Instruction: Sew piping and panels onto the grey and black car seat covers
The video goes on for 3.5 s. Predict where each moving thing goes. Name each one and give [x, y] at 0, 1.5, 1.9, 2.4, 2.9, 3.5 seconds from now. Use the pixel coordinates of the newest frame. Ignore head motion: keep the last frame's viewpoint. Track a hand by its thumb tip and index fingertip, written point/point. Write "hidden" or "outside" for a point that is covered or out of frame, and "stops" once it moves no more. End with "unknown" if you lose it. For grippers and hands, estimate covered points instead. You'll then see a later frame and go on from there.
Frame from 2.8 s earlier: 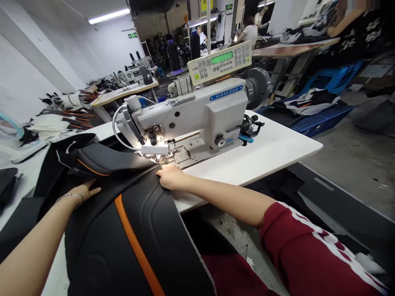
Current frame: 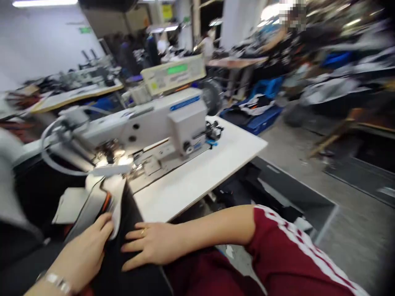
black and grey car seat cover with orange trim: [77, 226] [60, 238] [60, 221] [70, 243] [48, 259] [44, 243]
left hand: [100, 238]/[116, 226] [116, 209]/[118, 212] [115, 201]/[117, 206] [99, 197]/[92, 194] [124, 269]/[121, 265] [102, 256]/[115, 254]
right hand: [133, 260]/[119, 269] [120, 243]/[114, 243] [120, 231]/[115, 232] [132, 227]/[109, 237] [131, 276]/[107, 285] [121, 271]/[120, 266]

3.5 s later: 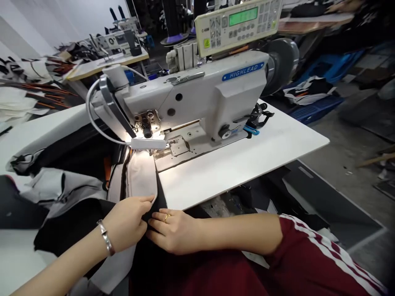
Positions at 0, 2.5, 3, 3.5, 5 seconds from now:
black and grey car seat cover with orange trim: [93, 197] [78, 180] [89, 180] [95, 169] [77, 173]
left hand: [137, 219]/[147, 220] [113, 180]/[119, 183] [141, 191]/[154, 184] [142, 176]/[152, 173] unknown
right hand: [154, 236]/[153, 231] [108, 206]/[112, 194] unknown

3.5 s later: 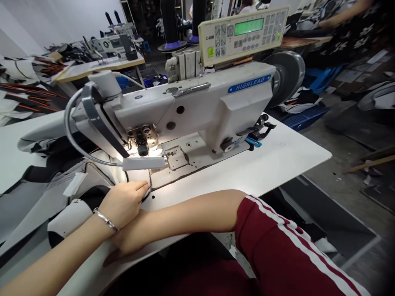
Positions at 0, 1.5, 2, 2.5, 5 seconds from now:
black and grey car seat cover with orange trim: [77, 189] [53, 195] [28, 195] [34, 190] [56, 201]
right hand: [103, 261]/[101, 234] [118, 226]/[122, 220] unknown

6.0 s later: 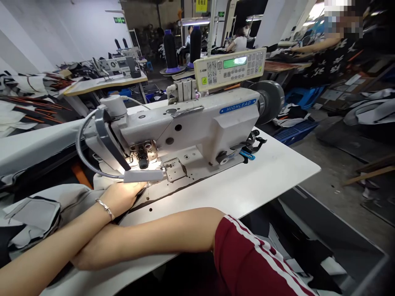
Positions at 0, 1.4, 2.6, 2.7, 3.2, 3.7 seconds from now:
black and grey car seat cover with orange trim: [65, 201] [59, 220] [42, 244] [44, 245] [54, 236] [54, 231]
left hand: [133, 191]/[145, 184] [139, 191]/[143, 189] [107, 230]/[126, 222] [123, 230]/[137, 228] [127, 217]/[142, 212] [129, 203]/[147, 193]

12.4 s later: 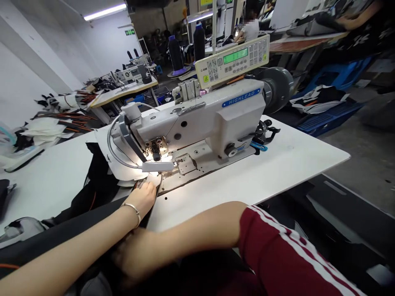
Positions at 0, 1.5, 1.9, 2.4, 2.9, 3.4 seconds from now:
black and grey car seat cover with orange trim: [86, 226] [81, 259] [85, 250] [67, 267] [69, 289] [86, 276]
left hand: [150, 192]/[155, 191] [144, 198]/[160, 187] [151, 198]/[160, 185] [140, 220]/[142, 220] [115, 232]/[113, 216] [131, 249]/[154, 226]
right hand: [115, 278]/[116, 254] [154, 270]/[153, 272] [160, 267]/[155, 266] unknown

